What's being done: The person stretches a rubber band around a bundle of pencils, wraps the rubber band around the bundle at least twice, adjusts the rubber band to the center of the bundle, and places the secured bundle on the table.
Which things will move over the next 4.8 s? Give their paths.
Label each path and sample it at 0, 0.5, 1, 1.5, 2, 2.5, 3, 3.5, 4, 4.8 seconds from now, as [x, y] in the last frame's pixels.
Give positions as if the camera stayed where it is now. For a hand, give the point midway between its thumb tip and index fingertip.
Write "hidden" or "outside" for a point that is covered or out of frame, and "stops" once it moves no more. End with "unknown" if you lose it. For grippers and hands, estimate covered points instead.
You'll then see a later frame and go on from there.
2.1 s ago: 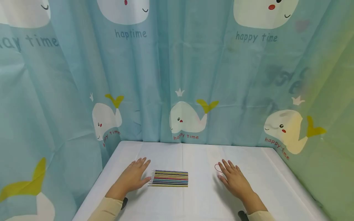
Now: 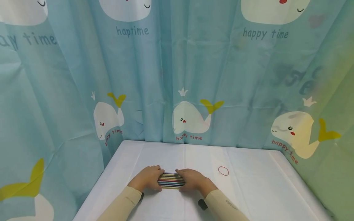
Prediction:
bundle of colored pencils: [171, 181] [170, 184] [170, 185] [170, 186] [171, 187] [172, 179] [175, 167] [174, 168] [174, 167] [170, 160]
left hand: [163, 181] [162, 183] [161, 186] [162, 187] [161, 190] [164, 181] [168, 164] [167, 166] [167, 165] [160, 158]
right hand: [177, 181] [177, 182] [177, 185] [178, 187] [178, 191] [179, 182] [183, 167] [182, 168] [181, 168] [200, 163]

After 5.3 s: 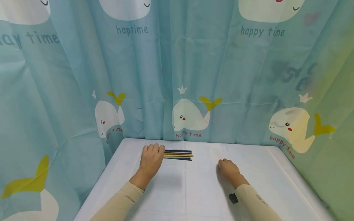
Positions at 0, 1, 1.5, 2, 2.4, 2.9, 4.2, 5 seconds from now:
bundle of colored pencils: [169, 154] [172, 153] [171, 151] [171, 153] [172, 155] [175, 159] [177, 150] [175, 159]
red rubber band: [222, 166] [220, 165] [218, 165] [217, 162] [204, 162] [192, 162] [186, 159] [185, 162]
right hand: [220, 167] [220, 169] [220, 160] [216, 154] [202, 153] [191, 151] [189, 159] [195, 159]

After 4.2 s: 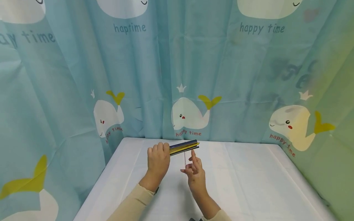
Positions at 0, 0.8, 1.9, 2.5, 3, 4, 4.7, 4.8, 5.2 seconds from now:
bundle of colored pencils: [176, 149] [174, 158] [178, 166] [181, 152] [179, 156] [175, 159] [179, 171] [179, 167] [181, 160]
red rubber band: [185, 158] [184, 161] [185, 168] [192, 153] [189, 157] [185, 160] [189, 174] [189, 170] [192, 161]
left hand: [166, 150] [164, 154] [172, 158] [171, 154] [170, 153] [166, 155] [171, 162] [170, 161] [173, 156]
right hand: [188, 158] [194, 158] [184, 169] [200, 154] [199, 156] [193, 160] [196, 155] [201, 152] [192, 164]

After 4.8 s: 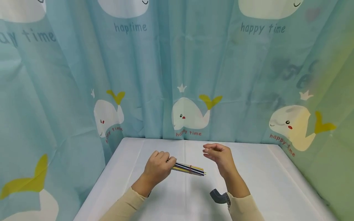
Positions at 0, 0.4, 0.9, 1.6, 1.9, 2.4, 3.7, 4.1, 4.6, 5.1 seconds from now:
bundle of colored pencils: [180, 167] [182, 160] [184, 162] [192, 164] [196, 169] [190, 159] [192, 158] [193, 162] [195, 162] [192, 159]
red rubber band: [190, 169] [193, 161] [194, 164] [204, 165] [203, 163] [200, 160] [197, 159] [196, 159] stops
left hand: [171, 160] [174, 156] [175, 156] [181, 160] [188, 162] [177, 156] [180, 155] [183, 158] [186, 159] [180, 156]
right hand: [201, 152] [193, 164] [195, 168] [204, 168] [193, 167] [204, 160] [201, 159] [201, 162] [194, 163] [205, 159]

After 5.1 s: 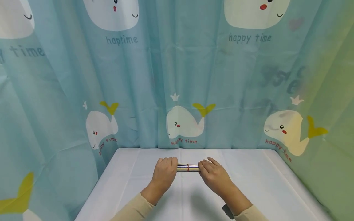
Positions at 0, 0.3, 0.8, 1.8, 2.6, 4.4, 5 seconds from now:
bundle of colored pencils: [186, 168] [190, 170] [185, 168] [185, 179] [186, 191] stops
red rubber band: [188, 168] [187, 168] [185, 168] [187, 179] [188, 191] stops
left hand: [173, 165] [180, 167] [174, 166] [175, 181] [174, 193] [170, 170] [166, 170]
right hand: [199, 167] [189, 168] [193, 168] [196, 180] [198, 193] [204, 172] [196, 180]

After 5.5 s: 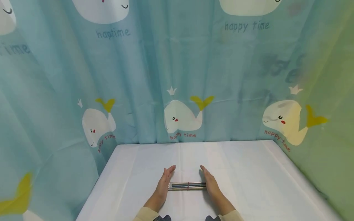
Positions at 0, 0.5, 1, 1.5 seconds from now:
right hand: [202, 169] [211, 166] [204, 167] unknown

